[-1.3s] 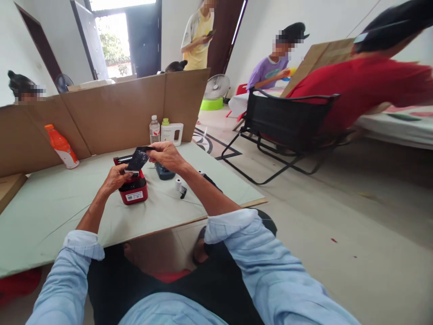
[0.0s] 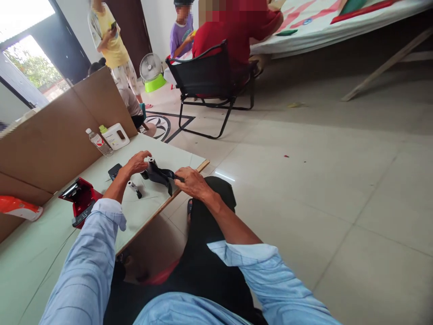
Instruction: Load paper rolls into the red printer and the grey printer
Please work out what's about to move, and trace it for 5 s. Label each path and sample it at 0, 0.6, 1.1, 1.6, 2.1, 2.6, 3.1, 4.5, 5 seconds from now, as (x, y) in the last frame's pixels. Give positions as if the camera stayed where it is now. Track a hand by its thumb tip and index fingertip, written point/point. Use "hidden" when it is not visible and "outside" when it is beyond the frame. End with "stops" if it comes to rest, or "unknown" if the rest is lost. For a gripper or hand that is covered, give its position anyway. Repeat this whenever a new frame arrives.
red printer with black lid: (85, 206) (85, 206) (85, 206) (85, 206) (85, 206) (85, 206) (85, 206) (92, 223) (95, 219)
paper roll with long black strip: (147, 165) (150, 175) stops
paper roll with dark printed strip: (136, 190) (139, 186) (126, 203) (91, 207) (93, 207) (94, 209) (95, 210) (93, 215) hidden
left hand: (144, 164)/(152, 157) (142, 175)/(147, 174) (117, 203)/(127, 199) (83, 213)/(89, 208) (89, 214)/(90, 215) (91, 216)/(96, 214) (93, 214)/(96, 211) (83, 223)/(80, 211) (97, 231)/(86, 217)
right hand: (177, 179)/(174, 182) (175, 177)/(172, 170) (139, 213)/(130, 195) (98, 205)/(93, 209) (96, 205)/(89, 208) (97, 206)/(90, 209) (98, 209)/(93, 212) (105, 223)/(97, 223) (108, 223)/(96, 206)

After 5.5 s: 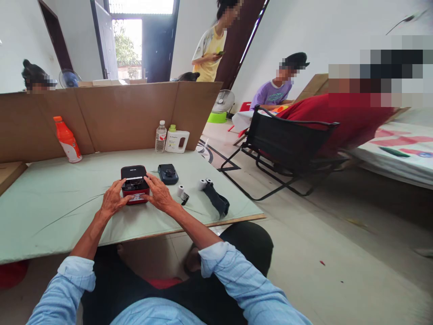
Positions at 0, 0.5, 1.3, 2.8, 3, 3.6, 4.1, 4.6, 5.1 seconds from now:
red printer with black lid: (135, 186) (134, 186) (125, 183) (87, 187) stops
small grey printer: (168, 173) (168, 173) (168, 173) (168, 169) (168, 168) (141, 182) (141, 185) stops
left hand: (131, 195)/(126, 179) (131, 195)/(127, 181) (122, 197)/(115, 178) (161, 180)/(159, 165) (167, 181)/(163, 164) (138, 193)/(133, 175) (138, 196)/(133, 181) (137, 181)/(135, 177) (136, 192)/(136, 183)
right hand: (141, 195)/(141, 178) (140, 195)/(141, 179) (129, 197)/(133, 178) (171, 164)/(173, 165) (167, 169)/(169, 170) (141, 186)/(141, 181) (144, 196)/(146, 182) stops

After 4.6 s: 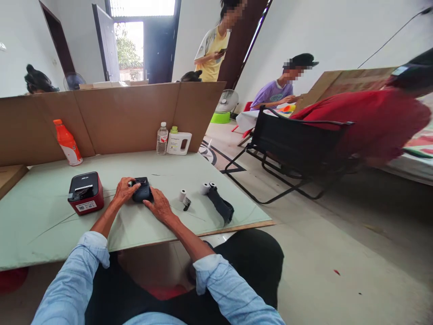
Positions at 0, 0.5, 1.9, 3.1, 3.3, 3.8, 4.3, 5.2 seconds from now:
left hand: (138, 185)/(136, 181) (137, 196)/(137, 187) (132, 186)/(134, 177) stops

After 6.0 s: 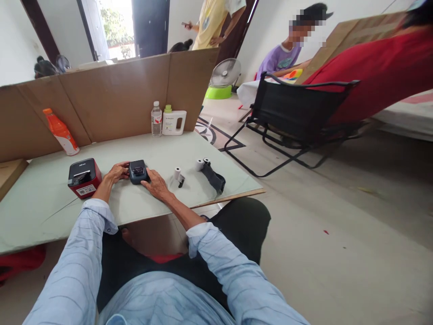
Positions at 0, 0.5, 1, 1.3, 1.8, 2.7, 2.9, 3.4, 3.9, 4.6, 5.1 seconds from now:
left hand: (129, 172)/(132, 162) (130, 172)/(132, 162) (130, 173)/(133, 163) (130, 173)/(133, 163) (130, 172)/(133, 163) (131, 172)/(133, 163) (131, 172)/(133, 163) (130, 170)/(133, 160) (130, 159)/(129, 162) (134, 169)/(136, 165) (133, 162)/(135, 164)

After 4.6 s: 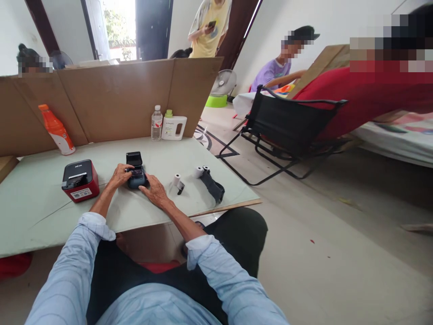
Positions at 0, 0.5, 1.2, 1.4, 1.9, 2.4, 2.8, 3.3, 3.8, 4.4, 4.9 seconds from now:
small white paper roll: (177, 181) (177, 181) (177, 181) (177, 181) (177, 181) (189, 175) (200, 174) (191, 180) (150, 186) (135, 168) (134, 170)
small black paper roll: (135, 170) (136, 167) (151, 175) (159, 180) (170, 173) (170, 172) (170, 170) (175, 177) stops
left hand: (132, 172)/(135, 169) (131, 165)/(133, 167) (149, 178)/(147, 178) (155, 183)/(155, 181) (165, 171)/(171, 173) (166, 172)/(173, 170) (169, 173)/(175, 169) (179, 179)/(180, 178) (144, 191)/(147, 189) (132, 171)/(134, 168) (130, 173)/(136, 172)
right hand: (141, 187)/(142, 173) (140, 186)/(142, 174) (152, 176)/(151, 182) (164, 177)/(160, 178) (187, 177)/(184, 181) (193, 174)/(190, 177) (202, 169)/(197, 173) (189, 177)/(187, 180) (150, 186)/(152, 190) (140, 168)/(135, 169) (136, 172)/(133, 173)

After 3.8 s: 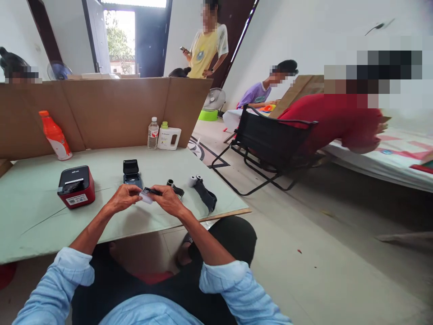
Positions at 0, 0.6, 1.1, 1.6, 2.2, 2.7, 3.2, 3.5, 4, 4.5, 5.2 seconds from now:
small grey printer: (132, 178) (132, 178) (132, 178) (132, 178) (131, 183) (132, 184) (133, 184) (133, 184) (135, 179) (153, 167) (161, 169)
small white paper roll: (147, 193) (132, 175) (131, 177) (130, 177) (132, 181) hidden hidden hidden hidden hidden hidden
left hand: (140, 198)/(143, 197) (129, 178)/(131, 175) (127, 181)/(133, 179) (124, 179)/(129, 173) (124, 174)/(129, 165) (132, 196)/(129, 178) (133, 198)/(130, 177) (132, 197)/(130, 176) (131, 192)/(133, 169) (151, 179)/(150, 158) (169, 184)/(176, 176)
right hand: (147, 193)/(149, 198) (137, 176)/(132, 176) (133, 179)/(130, 181) (134, 184)/(130, 185) (136, 187)/(130, 186) (134, 192)/(134, 179) (135, 195)/(137, 178) (135, 195)/(139, 176) (134, 190)/(138, 178) (137, 191)/(138, 191) (137, 187)/(134, 182)

